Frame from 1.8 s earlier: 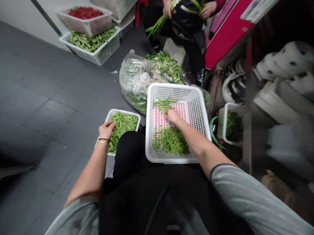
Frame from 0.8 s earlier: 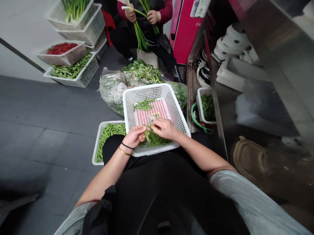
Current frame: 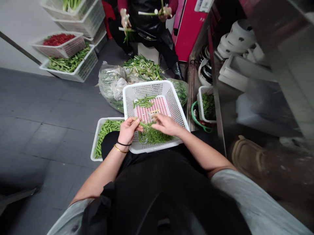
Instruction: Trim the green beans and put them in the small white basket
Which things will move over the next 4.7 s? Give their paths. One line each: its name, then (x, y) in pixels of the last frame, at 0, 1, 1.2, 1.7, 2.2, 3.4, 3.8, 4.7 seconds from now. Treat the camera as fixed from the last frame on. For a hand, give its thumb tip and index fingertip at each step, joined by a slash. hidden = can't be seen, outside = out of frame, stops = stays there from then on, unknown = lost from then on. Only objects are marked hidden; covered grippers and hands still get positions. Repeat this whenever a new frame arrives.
handful of green beans: (144, 125) (135, 115) (122, 109) hidden hidden (129, 122) (139, 127) (137, 126)
left hand: (140, 120)/(140, 121) (133, 109)/(134, 113) (122, 104)/(124, 106) (143, 112)/(142, 118) (146, 117)/(147, 120) (132, 114)/(134, 116) (144, 118)/(146, 123) (146, 122)/(143, 124)
right hand: (155, 124)/(156, 122) (143, 114)/(144, 119) (152, 122)/(155, 120) (148, 114)/(150, 113) (147, 123)/(152, 126) (152, 109)/(153, 106) (148, 118)/(149, 117) (152, 132)/(155, 133)

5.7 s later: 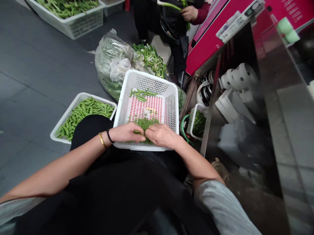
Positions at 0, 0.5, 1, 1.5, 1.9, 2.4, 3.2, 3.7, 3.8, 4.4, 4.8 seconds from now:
handful of green beans: (137, 133) (136, 127) (129, 116) (135, 118) (137, 125) (136, 124) (130, 137) (130, 119) (130, 118) (130, 119) (120, 120)
green bean: hidden hidden hidden hidden hidden (150, 107) (145, 127) (145, 123) (143, 125) (139, 127) hidden
left hand: (146, 140)/(143, 142) (146, 118)/(144, 127) (134, 106)/(136, 109) (143, 119)/(141, 121) (144, 128)/(143, 129) (144, 127)/(141, 128) (147, 132)/(147, 134) (143, 118)/(138, 120) (142, 120)/(138, 119) (140, 120)/(136, 120) (125, 111)/(126, 112)
right hand: (145, 137)/(148, 138) (146, 119)/(147, 127) (148, 118)/(155, 124) (140, 100)/(143, 95) (146, 100)/(146, 100) (153, 110)/(152, 109) (148, 127)/(150, 130) (151, 128)/(152, 126) (147, 128)/(148, 130) (150, 121)/(148, 125) (147, 107)/(147, 107)

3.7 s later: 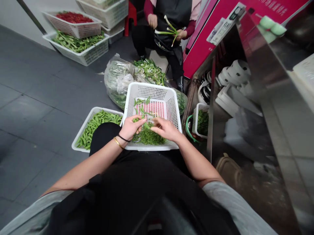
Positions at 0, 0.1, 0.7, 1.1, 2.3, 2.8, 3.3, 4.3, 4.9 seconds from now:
handful of green beans: (136, 121) (136, 120) (136, 121) (128, 123) (142, 124) (131, 118) (143, 131) (133, 123) (139, 137)
green bean: (149, 123) (147, 125) (144, 127) hidden hidden hidden hidden hidden hidden
left hand: (146, 119)/(143, 121) (146, 120)/(143, 120) (144, 120)/(141, 121) (131, 114)/(133, 116) (150, 129)/(148, 128) (141, 115)/(137, 115) (148, 134)/(145, 132) (143, 123)/(141, 123) (148, 129)/(145, 131)
right hand: (154, 127)/(155, 126) (151, 128)/(152, 130) (153, 121)/(152, 125) (150, 112)/(151, 112) (153, 128)/(153, 129) (161, 123)/(161, 123) (148, 129)/(149, 131) (146, 127)/(146, 131) (150, 130)/(153, 133)

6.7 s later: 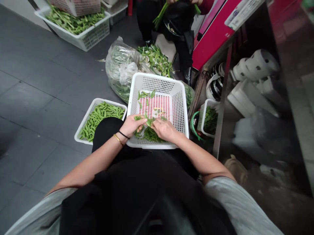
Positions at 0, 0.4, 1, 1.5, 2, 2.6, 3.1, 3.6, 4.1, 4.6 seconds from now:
handful of green beans: (138, 119) (135, 136) (140, 129) (124, 120) (135, 120) (142, 137) (147, 134) (124, 117) (132, 119) (142, 129)
green bean: hidden hidden hidden hidden (148, 102) (148, 102) (148, 102) (148, 102) (149, 106) (152, 136)
left hand: (150, 121)/(145, 120) (148, 134)/(146, 133) (150, 129)/(149, 129) (131, 113)/(129, 114) (147, 120)/(144, 121) (155, 136)/(154, 135) (154, 140)/(153, 138) (129, 111)/(132, 113) (143, 116)/(140, 117) (155, 131)/(150, 128)
right hand: (153, 126)/(154, 126) (173, 120)/(172, 121) (157, 128)/(154, 134) (141, 105)/(144, 105) (148, 124)/(147, 124) (170, 127)/(168, 132) (155, 134)/(157, 136) (159, 121)/(161, 119) (150, 111)/(151, 111) (155, 138)/(156, 140)

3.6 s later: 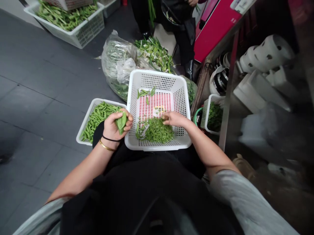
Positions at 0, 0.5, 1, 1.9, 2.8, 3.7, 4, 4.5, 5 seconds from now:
handful of green beans: (121, 121) (130, 122) (141, 133) (141, 142) (108, 121) hidden hidden hidden hidden
green bean: (147, 101) (148, 106) (152, 141) (149, 144) hidden hidden hidden hidden hidden
green bean: hidden hidden hidden hidden hidden (149, 107) (142, 127) (154, 146) (146, 128)
left hand: (126, 115)/(129, 116) (142, 118)/(138, 119) (154, 135)/(150, 132) (154, 140)/(152, 137) (113, 112)/(114, 113) (81, 120)/(81, 121) (134, 127)/(133, 125) (161, 144)/(162, 144) (147, 130)/(145, 125)
right hand: (160, 121)/(162, 119) (150, 110)/(151, 110) (155, 143)/(157, 144) (169, 131)/(167, 132) (164, 131)/(162, 127) (151, 112)/(154, 114) (146, 133)/(149, 133) (159, 138)/(158, 138) (164, 132)/(163, 123)

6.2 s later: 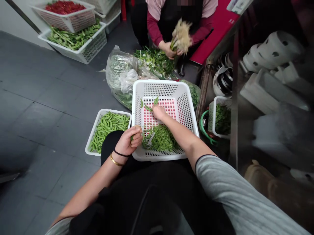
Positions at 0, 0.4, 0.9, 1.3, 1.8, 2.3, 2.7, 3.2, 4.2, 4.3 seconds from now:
green bean: (132, 137) (140, 131) (142, 136) (144, 141) (146, 147) (129, 138) hidden hidden hidden hidden
green bean: (149, 108) (152, 136) (157, 158) (150, 139) (155, 144) (133, 134) hidden hidden hidden hidden
green bean: hidden (152, 116) (152, 116) (152, 116) (152, 116) (146, 112) (142, 116) (143, 123) (151, 135) (155, 138)
left hand: (141, 130)/(140, 133) (151, 131)/(150, 130) (161, 147)/(161, 150) (146, 135)/(145, 133) (158, 149)/(153, 150) (131, 132)/(136, 127) (149, 129)/(152, 131) (161, 150)/(160, 155) (154, 131)/(147, 133) (158, 133)/(151, 134)
right hand: (151, 111)/(153, 111) (154, 134)/(156, 136) (158, 141)/(160, 143) (173, 132)/(172, 129) (154, 141)/(161, 146) (151, 117)/(150, 112) (156, 114)/(155, 116) (143, 122)/(146, 121) (150, 131)/(152, 126) (153, 135)/(155, 130)

